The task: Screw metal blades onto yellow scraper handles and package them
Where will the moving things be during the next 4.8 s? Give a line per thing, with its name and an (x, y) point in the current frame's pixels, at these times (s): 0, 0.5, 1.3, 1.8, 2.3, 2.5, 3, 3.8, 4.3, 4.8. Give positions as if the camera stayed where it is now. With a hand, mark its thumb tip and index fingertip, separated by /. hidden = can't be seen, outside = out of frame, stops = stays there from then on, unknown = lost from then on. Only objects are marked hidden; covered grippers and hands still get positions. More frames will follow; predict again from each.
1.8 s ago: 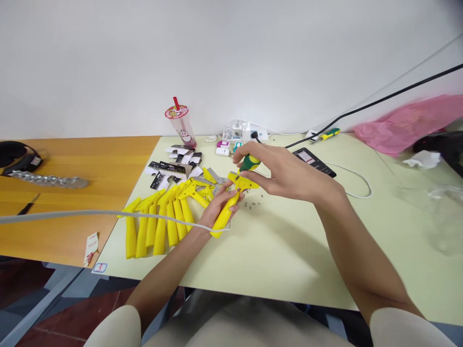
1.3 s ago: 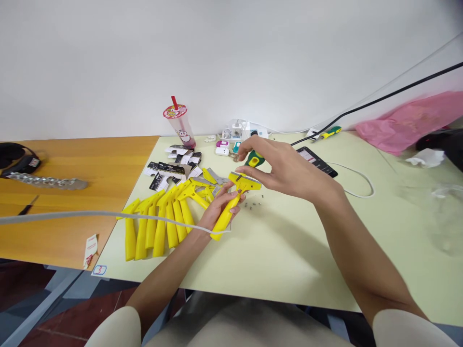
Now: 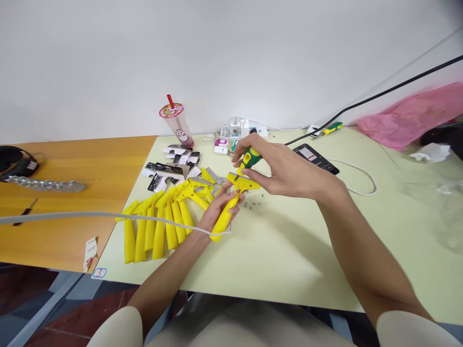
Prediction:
yellow scraper with metal blade: (231, 204) (229, 204) (217, 203) (216, 205) (231, 207) (234, 208) (234, 207) (228, 202) (228, 203) (225, 200)
green and yellow screwdriver: (248, 160) (247, 159) (269, 161) (265, 160) (294, 152) (282, 162) (268, 167) (243, 154) (245, 154) (237, 158)
left hand: (238, 193)/(232, 183) (236, 192)/(229, 182) (220, 192)/(217, 173) (218, 193)/(217, 174) (238, 194)/(233, 183) (242, 196)/(236, 185) (242, 196)/(237, 185) (234, 190)/(226, 182) (235, 191)/(225, 182) (231, 187)/(220, 179)
right hand: (245, 173)/(235, 160) (238, 172)/(233, 160) (251, 181)/(247, 169) (247, 180)/(244, 169) (317, 108)/(291, 158) (297, 117)/(276, 165) (270, 136)/(272, 175) (238, 160)/(235, 144) (225, 166)/(233, 143) (229, 176)/(230, 155)

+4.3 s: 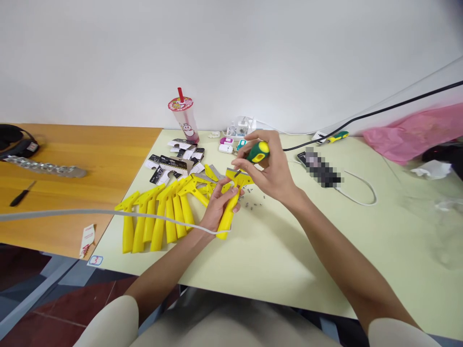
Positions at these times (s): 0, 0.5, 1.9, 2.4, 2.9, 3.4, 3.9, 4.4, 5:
yellow scraper with metal blade: (231, 201) (228, 198) (214, 191) (211, 190) (205, 184) (209, 186) (209, 186) (210, 185) (229, 200)
green and yellow screwdriver: (255, 154) (248, 157) hidden hidden (309, 174) (261, 179) (261, 181) (272, 176) (303, 165)
left hand: (239, 190)/(230, 180) (236, 185)/(225, 177) (219, 181)/(213, 169) (216, 178)/(210, 164) (209, 173)/(201, 161) (213, 172)/(207, 162) (213, 173)/(207, 163) (214, 173)/(208, 162) (240, 191)/(236, 181)
right hand: (234, 164)/(244, 142) (239, 174)/(240, 153) unknown

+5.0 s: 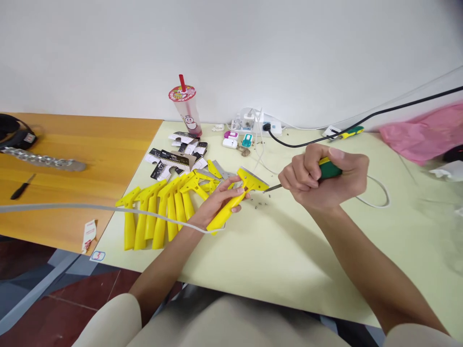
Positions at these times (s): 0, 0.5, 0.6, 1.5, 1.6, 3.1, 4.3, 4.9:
green and yellow screwdriver: (323, 170) (322, 169) (322, 169) (324, 170) (324, 170) (320, 171) (313, 177) (317, 199)
right hand: (329, 145)/(321, 177) (326, 145)/(321, 176) (330, 144)/(321, 176) (334, 147)/(322, 177) (332, 147)/(321, 178) (328, 149)/(319, 179) (319, 157)/(311, 186) (323, 199)/(311, 214)

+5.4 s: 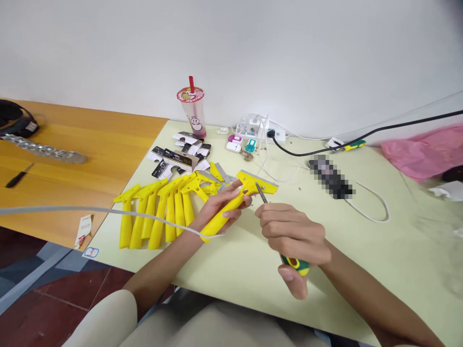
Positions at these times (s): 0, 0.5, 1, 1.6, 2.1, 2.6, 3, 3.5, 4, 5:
green and yellow screwdriver: (292, 258) (339, 236) (330, 230) (313, 190) (295, 166) (286, 172) (290, 174) (288, 173) (290, 175) (290, 182)
right hand: (281, 266)/(280, 266) (338, 248)/(325, 251) (327, 237)/(318, 243) (301, 200)/(306, 187) (275, 182)/(293, 148) (273, 183)/(272, 152) (273, 185)/(274, 155) (276, 185)/(271, 159) (275, 184)/(273, 161) (270, 190)/(276, 168)

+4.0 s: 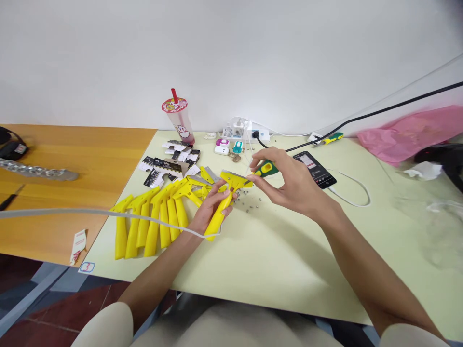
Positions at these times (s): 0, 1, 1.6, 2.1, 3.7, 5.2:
yellow scraper with metal blade: (224, 202) (225, 206) (224, 205) (230, 210) (172, 188) (163, 162)
green and yellow screwdriver: (265, 170) (265, 176) (259, 177) (285, 214) (313, 191) (322, 211)
left hand: (231, 191)/(226, 180) (233, 194)/(229, 180) (233, 194)/(227, 182) (237, 201)/(232, 185) (165, 177)/(152, 144) (156, 166)/(172, 155)
right hand: (254, 180)/(248, 159) (250, 186)/(250, 165) (252, 191)/(243, 166) (252, 206)/(276, 206) (306, 190)/(314, 191) (313, 208)/(319, 208)

